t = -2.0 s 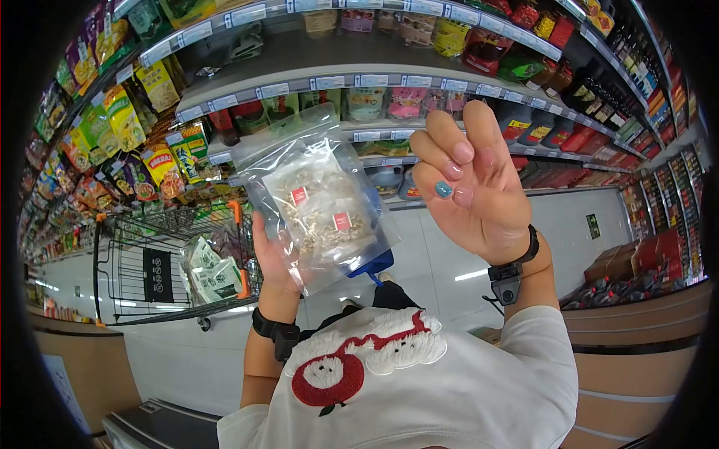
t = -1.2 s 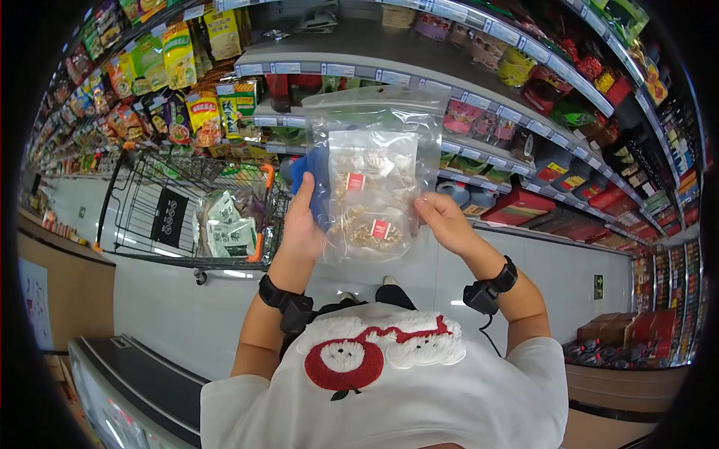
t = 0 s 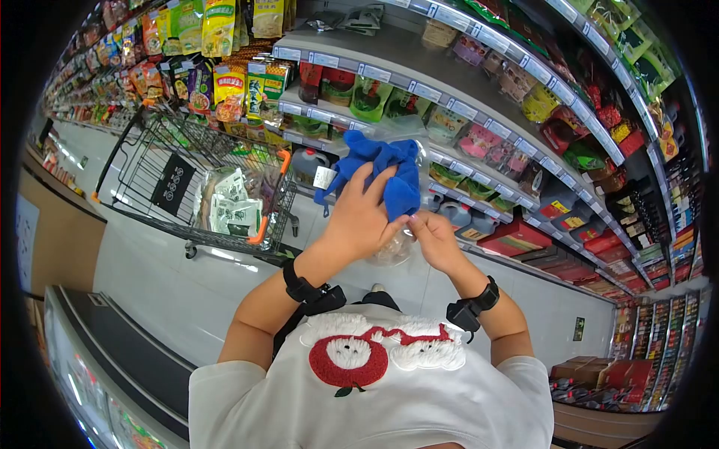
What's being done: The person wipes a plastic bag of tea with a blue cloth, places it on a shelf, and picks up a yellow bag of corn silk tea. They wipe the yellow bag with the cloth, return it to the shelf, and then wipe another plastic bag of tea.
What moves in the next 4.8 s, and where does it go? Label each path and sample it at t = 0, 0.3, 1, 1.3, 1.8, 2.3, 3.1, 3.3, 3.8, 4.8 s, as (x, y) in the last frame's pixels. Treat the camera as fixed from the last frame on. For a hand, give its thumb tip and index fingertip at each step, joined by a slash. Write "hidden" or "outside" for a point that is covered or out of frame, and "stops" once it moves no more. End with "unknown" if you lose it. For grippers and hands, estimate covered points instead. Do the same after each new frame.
blue cloth: (380, 171) (369, 163) (378, 183) (339, 166) (370, 177) (395, 201) (409, 206) (400, 202) (410, 212) (344, 194)
clear pouch of pale tea sachets: (395, 219) (379, 226) (386, 155) (389, 184) (390, 200) (421, 159) (418, 158) (429, 160) (437, 157) (405, 183)
left hand: (402, 226)/(398, 195) (390, 203)/(392, 182) (390, 211)/(390, 195) (360, 169)/(354, 157) (388, 183)/(380, 172) (403, 237)/(403, 231) (405, 250)/(428, 224) (397, 235)/(412, 192) (403, 254)/(425, 229) (361, 177)/(356, 166)
right hand: (409, 218)/(405, 230) (388, 236)/(391, 237) (412, 208)/(407, 206) (407, 218)/(403, 217) (401, 220)/(399, 219) (442, 187)/(427, 191) (444, 179)/(425, 180) (454, 177)/(441, 174) (460, 175)/(442, 167) (447, 198)/(436, 194)

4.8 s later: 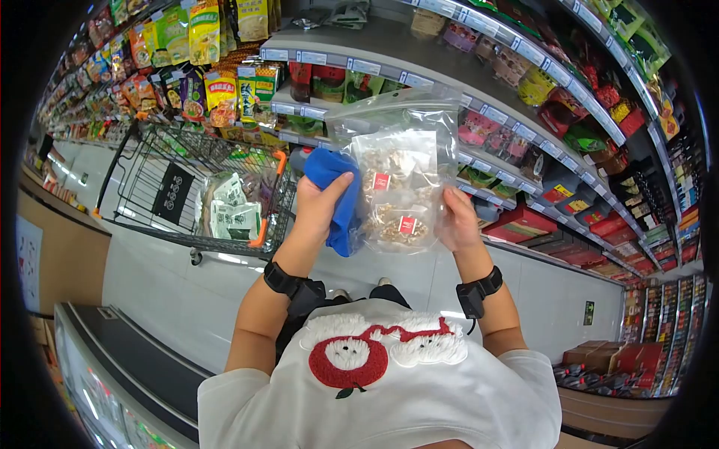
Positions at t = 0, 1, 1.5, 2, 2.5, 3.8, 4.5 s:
blue cloth: (335, 193) (381, 210) (359, 215) (365, 198) (342, 189) (374, 145) (361, 199)
clear pouch of pale tea sachets: (398, 177) (406, 241) (434, 220) (397, 222) (408, 185) (428, 174) (396, 175)
left hand: (351, 174)/(346, 163) (397, 219)/(388, 206) (373, 223)/(368, 214) (368, 210)/(371, 200) (353, 182)/(350, 183) (396, 156)/(382, 134) (361, 178)/(356, 176)
right hand: (442, 190)/(431, 187) (413, 202)/(416, 203) (455, 173)/(458, 182) (405, 209)/(413, 199) (436, 168)/(440, 172) (444, 193)/(433, 176) (418, 187)/(407, 174)

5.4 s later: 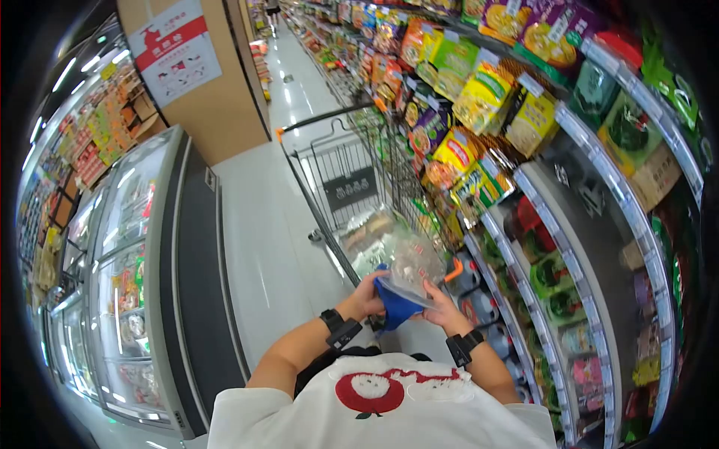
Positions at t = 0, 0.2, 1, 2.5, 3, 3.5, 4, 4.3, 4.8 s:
blue cloth: (394, 305) (379, 297) (402, 300) (625, 358) (624, 335) (624, 339) (624, 344) (624, 380) (578, 432)
clear pouch of pale tea sachets: (411, 267) (395, 258) (400, 244) hidden hidden hidden hidden hidden hidden
clear tea pouch with peach-yellow label: hidden hidden hidden hidden hidden hidden (636, 373) (630, 392) (595, 429)
left hand: (387, 270)/(403, 272) (376, 266)/(387, 267) (400, 279)/(412, 285) (638, 349)/(638, 345) (649, 310)/(647, 304) (649, 306)/(647, 299) (639, 334)/(644, 321) (634, 375)/(637, 369) (587, 426)/(596, 416)
right hand: (426, 278)/(416, 275) (417, 265)/(405, 267) (427, 285)/(418, 284) (619, 402)/(621, 397) (639, 366)/(645, 363) (641, 364)/(646, 361) (639, 384)/(640, 382) (624, 413)/(623, 413) outside/(581, 435)

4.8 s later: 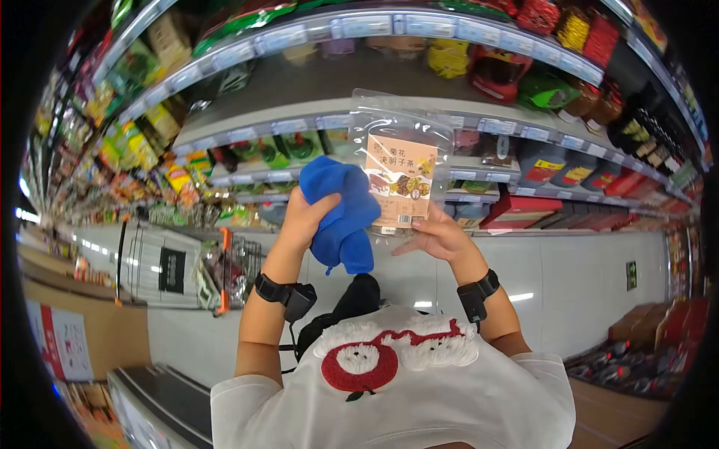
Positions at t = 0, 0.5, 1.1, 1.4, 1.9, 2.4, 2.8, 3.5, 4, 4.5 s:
blue cloth: (342, 211) (276, 212) (318, 238) (285, 219) (329, 223) (296, 219) (273, 209) (273, 199) (338, 233) (341, 241)
clear tea pouch with peach-yellow label: (400, 168) (331, 209) (362, 178) (334, 210) (322, 195) (333, 211) (329, 204) (343, 200) (392, 172) (405, 159)
left hand: (339, 195)/(339, 175) (286, 227)/(275, 209) (324, 257)/(313, 236) (296, 226)/(291, 207) (338, 243)/(331, 236) (305, 239)/(297, 215) (284, 230)/(271, 206) (282, 222)/(275, 198) (343, 252)/(342, 222) (350, 256)/(347, 237)
right hand: (414, 221)/(402, 192) (359, 256)/(349, 232) (369, 232)/(367, 210) (361, 256)/(354, 234) (361, 258)/(354, 233) (365, 256)/(356, 236) (389, 242)/(364, 220) (390, 240)/(376, 221) (394, 228)/(395, 207) (401, 220)/(406, 196)

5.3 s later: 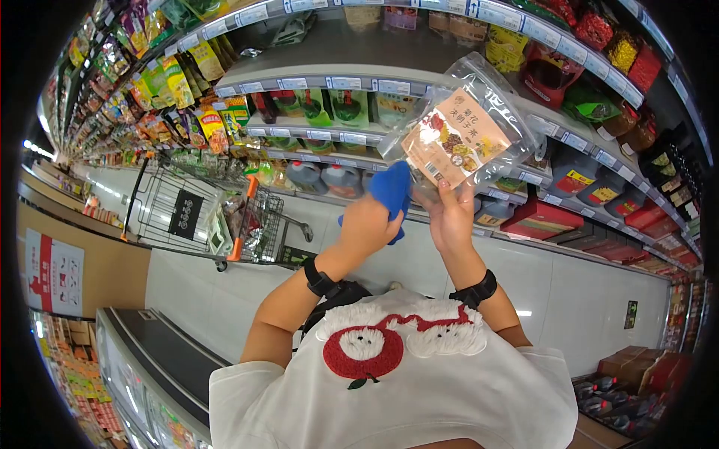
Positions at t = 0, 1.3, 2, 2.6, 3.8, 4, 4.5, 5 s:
blue cloth: (390, 192) (394, 208) (407, 222) (353, 242) (380, 210) (376, 208) (358, 206) (374, 223)
clear tea pouch with peach-yellow label: (463, 132) (412, 139) (398, 144) (408, 153) (451, 168) (443, 171) (417, 172) (426, 166)
left hand: (399, 213)/(388, 206) (389, 235)/(385, 218) (405, 245)/(397, 232) (355, 186)/(368, 177) (400, 245)/(378, 223) (393, 244)/(369, 236) (370, 229)/(349, 236) (380, 247)/(362, 252)
right hand: (445, 179)/(453, 159) (415, 207)/(415, 175) (425, 203)/(426, 170) (442, 207)/(434, 167) (466, 241)/(412, 179) (480, 230)/(407, 179) (479, 220)/(417, 177) (485, 190)/(420, 145)

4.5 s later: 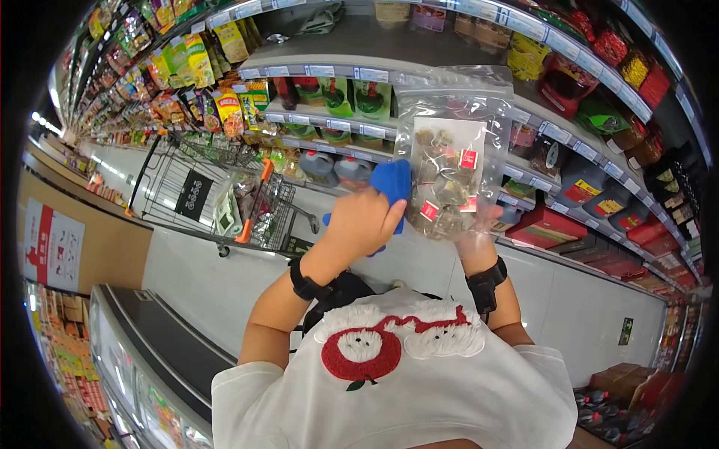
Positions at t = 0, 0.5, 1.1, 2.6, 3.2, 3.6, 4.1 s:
blue cloth: (390, 185) (402, 204) (383, 141) (406, 176) (407, 195) (411, 194) (420, 202)
clear tea pouch with peach-yellow label: (449, 157) (462, 150) (431, 175) (427, 165) (439, 161) (426, 164) (441, 161)
left hand: (401, 208)/(378, 215) (408, 228)/(388, 233) (401, 159)/(379, 169) (411, 189)/(397, 188) (412, 200)/(400, 202) (413, 205)/(402, 205) (419, 210)/(406, 211)
right hand: (506, 205)/(447, 164) (515, 175)/(456, 131) (449, 219)/(406, 183) (439, 195)/(416, 174) (448, 184)/(427, 172) (447, 187)/(422, 174) (454, 174)/(423, 170)

